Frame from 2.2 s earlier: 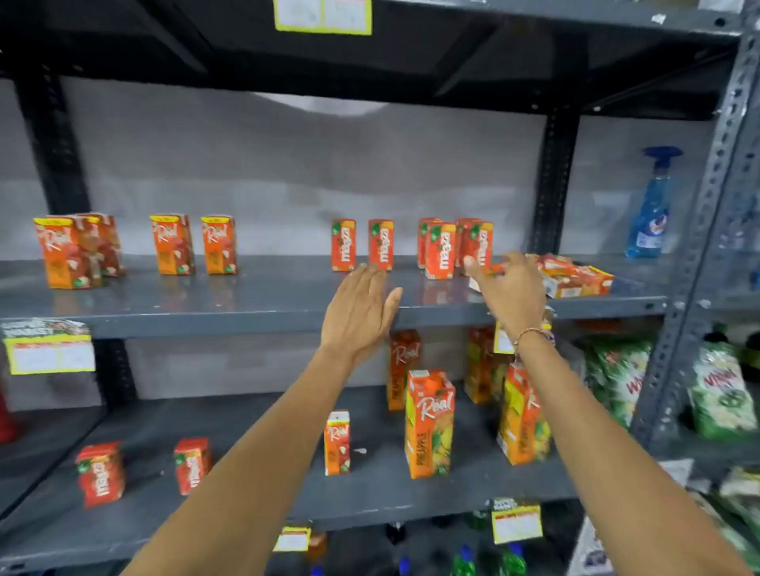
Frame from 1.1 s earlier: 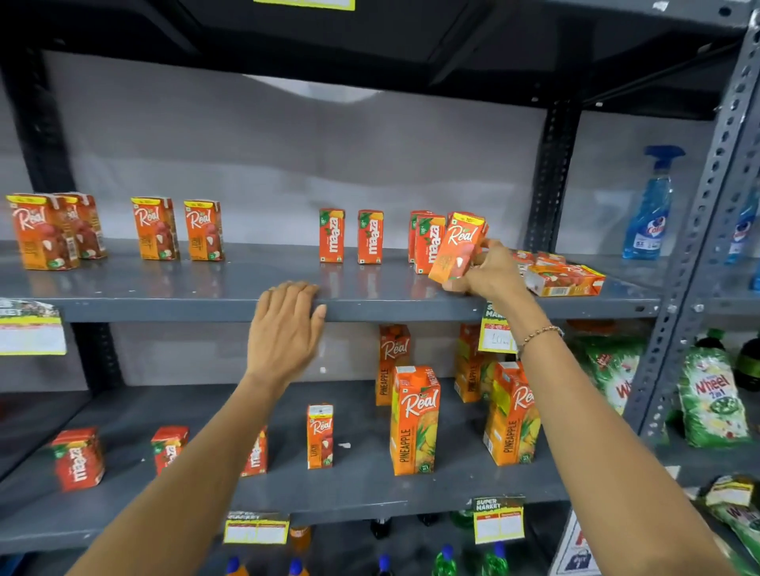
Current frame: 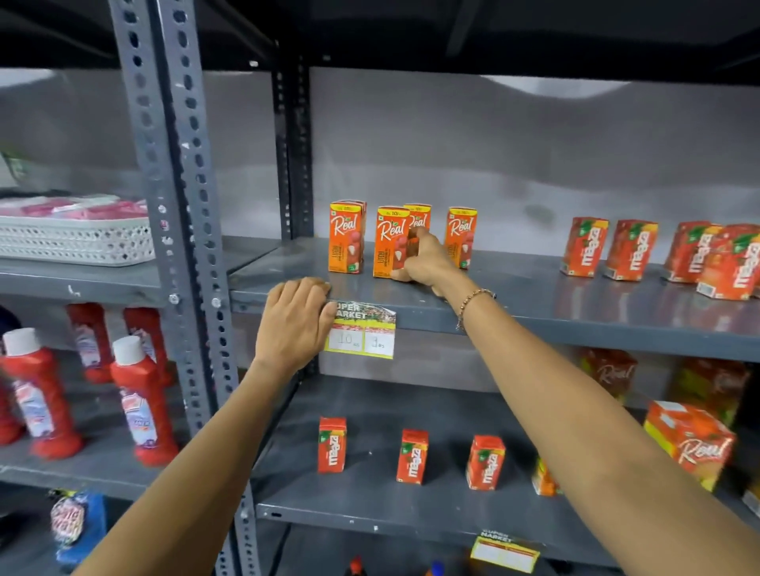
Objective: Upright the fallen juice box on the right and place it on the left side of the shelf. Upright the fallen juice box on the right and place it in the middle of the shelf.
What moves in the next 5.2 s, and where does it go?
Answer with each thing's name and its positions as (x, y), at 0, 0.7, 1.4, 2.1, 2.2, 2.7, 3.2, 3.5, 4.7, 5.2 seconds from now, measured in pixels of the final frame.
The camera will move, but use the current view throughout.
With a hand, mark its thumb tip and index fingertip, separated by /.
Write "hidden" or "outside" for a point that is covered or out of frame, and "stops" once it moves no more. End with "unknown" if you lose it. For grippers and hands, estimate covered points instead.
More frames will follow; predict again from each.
orange Real juice box with yellow top: outside outside outside (691, 261) (618, 259) (445, 244) (439, 245) stops
left hand: (329, 298)/(317, 298) (545, 321)/(525, 317) outside (561, 329)/(525, 308) (501, 319)/(468, 306) (409, 306)/(389, 299) (407, 300)/(392, 302) (509, 310)/(492, 308) outside/(749, 332) (660, 346)/(622, 316)
right hand: (390, 273)/(407, 233) (680, 299)/(668, 289) outside (696, 306)/(701, 270) (622, 302)/(626, 263) (444, 268)/(454, 242) (468, 266)/(482, 242) (673, 274)/(676, 275) unknown

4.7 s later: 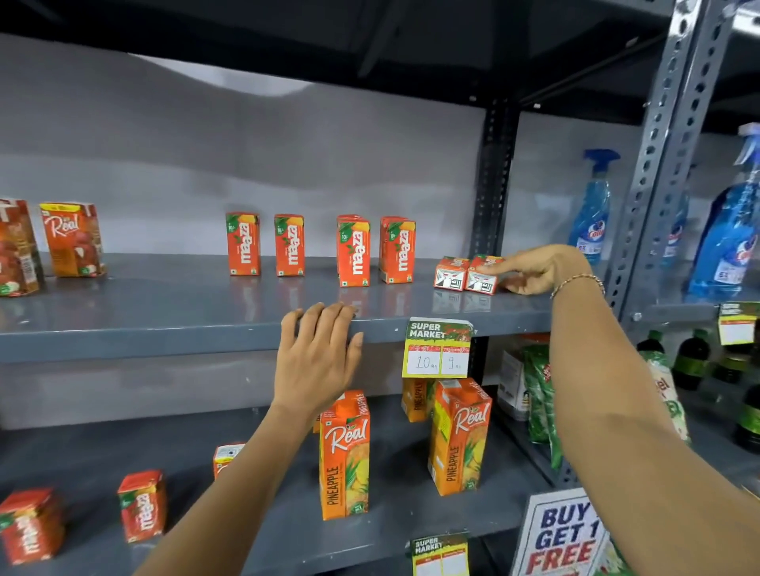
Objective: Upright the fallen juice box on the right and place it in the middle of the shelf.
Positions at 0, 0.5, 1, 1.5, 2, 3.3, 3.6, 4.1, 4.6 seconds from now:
red Maaza juice box: hidden (453, 265) (232, 238) (207, 249) (202, 249) (202, 249) (202, 249) (201, 248) (235, 246)
red Maaza juice box: (450, 273) (450, 273) (450, 273) (450, 273) (450, 273) (344, 265) (275, 252) (262, 249) (286, 248)
left hand: (354, 332)/(337, 316) (203, 345)/(192, 316) (59, 332)/(56, 321) (61, 333)/(60, 321) (228, 328)/(229, 317) (196, 319)/(194, 309) (100, 329)/(97, 314) (208, 276)/(166, 259) (250, 272)/(212, 246)

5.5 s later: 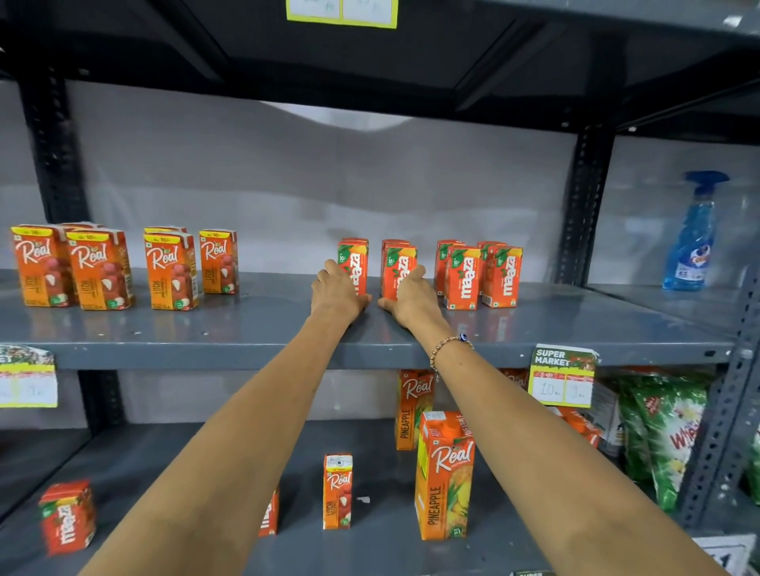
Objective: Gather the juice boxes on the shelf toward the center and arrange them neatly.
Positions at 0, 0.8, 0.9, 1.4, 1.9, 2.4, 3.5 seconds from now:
orange Real juice box with yellow top: (100, 270) (98, 262) (98, 262) (147, 262) (144, 262) (126, 268) (126, 268)
orange Real juice box with yellow top: (170, 271) (168, 269) (172, 266) (204, 265) (205, 266) (197, 268) (203, 266)
left hand: (370, 294)/(336, 270) (123, 290)/(59, 262) (124, 291)/(59, 261) (161, 287)/(121, 271) (160, 287)/(120, 268) (202, 290)/(171, 268) (221, 300)/(174, 262)
right hand: (380, 302)/(411, 273) (142, 290)/(205, 264) (125, 289)/(204, 253) (165, 293)/(216, 265) (164, 293)/(218, 269) (315, 296)/(348, 295) (379, 295)/(428, 271)

